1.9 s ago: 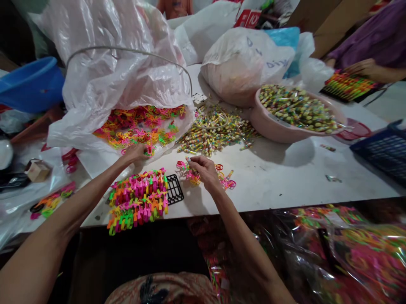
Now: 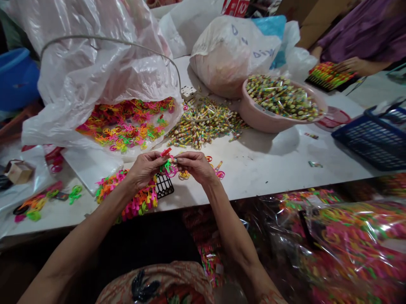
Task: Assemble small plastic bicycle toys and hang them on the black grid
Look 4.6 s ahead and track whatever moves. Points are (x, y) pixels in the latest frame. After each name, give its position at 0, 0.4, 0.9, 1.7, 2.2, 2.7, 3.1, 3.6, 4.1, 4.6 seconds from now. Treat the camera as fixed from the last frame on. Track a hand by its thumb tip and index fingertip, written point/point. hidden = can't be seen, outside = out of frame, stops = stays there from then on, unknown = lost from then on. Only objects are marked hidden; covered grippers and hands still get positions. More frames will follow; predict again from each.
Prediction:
black grid with toy bicycles: (136, 193) (136, 193) (136, 193) (136, 193) (136, 193) (136, 193) (136, 193) (136, 193) (136, 193) (136, 185)
green toy bicycle with red wheels: (167, 160) (168, 162) (175, 167) (180, 169) (179, 169) (175, 167) (175, 169) (170, 165) (175, 184) (174, 178)
wrapped candy stick: (174, 160) (175, 164) (180, 165) (185, 166) (185, 167) (181, 168) (180, 168) (176, 169) hidden hidden
left hand: (173, 158)/(165, 159) (174, 160)/(166, 160) (179, 164)/(172, 165) (182, 169)/(178, 165) (182, 168)/(175, 167) (181, 168)/(172, 165) (180, 169)/(172, 167) (174, 165)/(173, 162) (174, 179)/(178, 170) (155, 183)/(161, 175)
right hand: (177, 161)/(175, 158) (178, 165)/(176, 164) (180, 167)/(179, 165) (188, 167)/(185, 164) (187, 167)/(186, 165) (183, 169)/(182, 167) (184, 170)/(182, 168) (174, 171)/(173, 170) (172, 191)/(176, 190) (172, 189)/(175, 188)

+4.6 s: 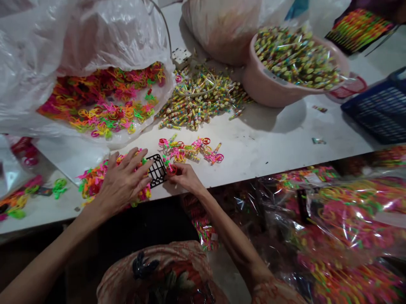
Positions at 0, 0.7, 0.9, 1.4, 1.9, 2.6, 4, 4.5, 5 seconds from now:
black grid with toy bicycles: (122, 178) (120, 181) (118, 185) (119, 183) (120, 178) (117, 179) (114, 182) (113, 180) (112, 178)
green toy bicycle with red wheels: (167, 165) (165, 164) (160, 159) (161, 173) (160, 170) (150, 184) hidden hidden hidden
pink toy bicycle: (179, 152) (179, 152) (179, 152) (179, 152) (179, 152) (179, 152) (166, 154) (157, 159) hidden
left hand: (146, 174)/(152, 163) (153, 178)/(153, 161) (158, 167)/(159, 159) (129, 175)/(140, 162) (142, 174)/(148, 163) (144, 175)/(149, 158) (142, 173)/(144, 153) (141, 173)/(140, 150) (144, 175)/(147, 154)
right hand: (166, 177)/(169, 175) (165, 172)/(168, 174) (160, 173)/(162, 169) (154, 180)/(158, 180) (155, 174)/(161, 176) (152, 183)/(148, 180) (170, 165)/(169, 162) (153, 163)/(155, 161) (144, 164)/(141, 163)

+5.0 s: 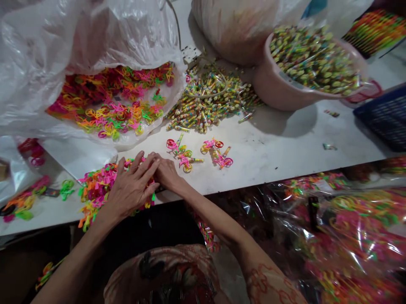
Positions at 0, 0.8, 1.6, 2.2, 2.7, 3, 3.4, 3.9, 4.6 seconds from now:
black grid with toy bicycles: (123, 185) (122, 190) (120, 189) (121, 190) (125, 187) (122, 186) (118, 194) (122, 191) (120, 188)
pink toy bicycle: (175, 147) (169, 154) (160, 183) hidden hidden hidden hidden hidden hidden
pink toy bicycle: (185, 160) (185, 160) (185, 160) (180, 160) (160, 155) hidden hidden hidden hidden
pink toy bicycle: (211, 146) (211, 146) (211, 146) (211, 146) (211, 146) (211, 146) (211, 149) (182, 160) (153, 160)
left hand: (154, 180)/(157, 159) (151, 179)/(155, 158) (155, 187)/(162, 171) (153, 176)/(155, 156) (151, 176)/(154, 154) (152, 176)/(157, 155) (145, 176)/(154, 157) (129, 170)/(139, 153) (154, 180)/(150, 154)
right hand: (152, 168)/(148, 166) (166, 165)/(172, 162) (159, 189)/(155, 186) (188, 164)/(186, 164) (152, 163)/(154, 162) (152, 165)/(150, 164) (210, 157)/(209, 152) (190, 168)/(187, 167) (153, 166)/(151, 167)

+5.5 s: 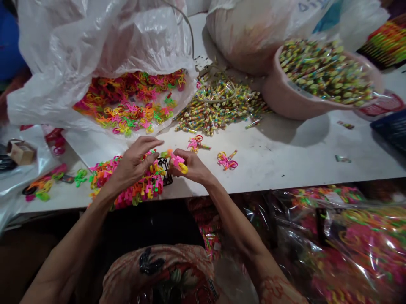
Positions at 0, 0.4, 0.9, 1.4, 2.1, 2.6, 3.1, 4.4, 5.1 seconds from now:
black grid with toy bicycles: (130, 179) (130, 178) (127, 180) (129, 180) (128, 178) (124, 182) (122, 188) (128, 177) (125, 188)
pink toy bicycle: (178, 162) (166, 156) hidden hidden hidden hidden hidden hidden hidden
pink toy bicycle: (195, 144) (195, 144) (195, 144) (178, 161) (179, 174) (161, 181) hidden hidden hidden
pink toy bicycle: (227, 161) (227, 161) (227, 161) (227, 161) (227, 161) (227, 161) (217, 162) (173, 154) hidden
left hand: (157, 154)/(162, 147) (155, 165)/(159, 149) (162, 171)/(166, 157) (161, 178)/(168, 165) (159, 178)/(166, 165) (162, 183)/(171, 165) (161, 176)/(170, 162) (162, 172)/(165, 150) (158, 159)/(165, 146)
right hand: (168, 168)/(173, 165) (160, 160)/(164, 162) (180, 154)/(176, 150) (183, 171)/(181, 169) (172, 178)/(173, 181) (160, 183)/(158, 183) (230, 158)/(224, 158) (168, 162)/(170, 164) (170, 160)/(167, 157)

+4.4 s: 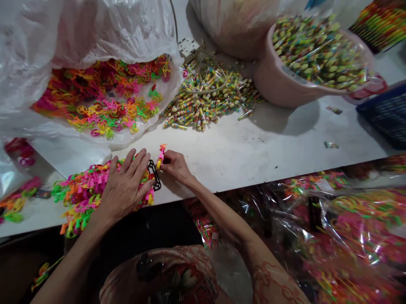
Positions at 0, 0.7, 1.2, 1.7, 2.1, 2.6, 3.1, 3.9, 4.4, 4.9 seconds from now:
black grid with toy bicycles: (109, 191) (106, 205) stops
green and pink toy bicycle with yellow wheels: hidden hidden hidden (161, 133) (166, 159) (171, 168) (176, 172) (173, 167) (184, 171) (169, 180)
wrapped candy stick: hidden hidden hidden (180, 144) (180, 159) (181, 171) (184, 176) (180, 171) hidden hidden
yellow plastic toy piece: hidden hidden hidden hidden hidden hidden hidden (162, 180) (26, 178) hidden
left hand: (151, 178)/(152, 153) (144, 165)/(152, 148) (134, 122)/(127, 131) (160, 135)/(152, 130) (171, 153)/(159, 146) (174, 160)/(161, 155) (181, 161)/(167, 156) (165, 148)/(167, 150) (50, 148)/(46, 150) unknown
right hand: (158, 164)/(160, 166) (160, 161)/(157, 158) (183, 130)/(177, 127) (177, 143)/(178, 143) (182, 157)/(182, 153) (182, 170)/(183, 167) (185, 175)/(185, 172) (172, 171)/(174, 169) (178, 187)/(175, 179) (160, 188)/(164, 186)

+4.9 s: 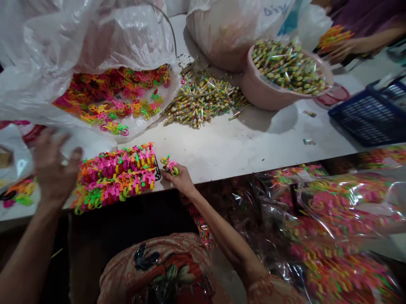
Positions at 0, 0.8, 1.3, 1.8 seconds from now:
right hand: (162, 173)/(165, 172) (160, 173)/(160, 175) (159, 176)/(155, 175) (157, 180)/(164, 159)

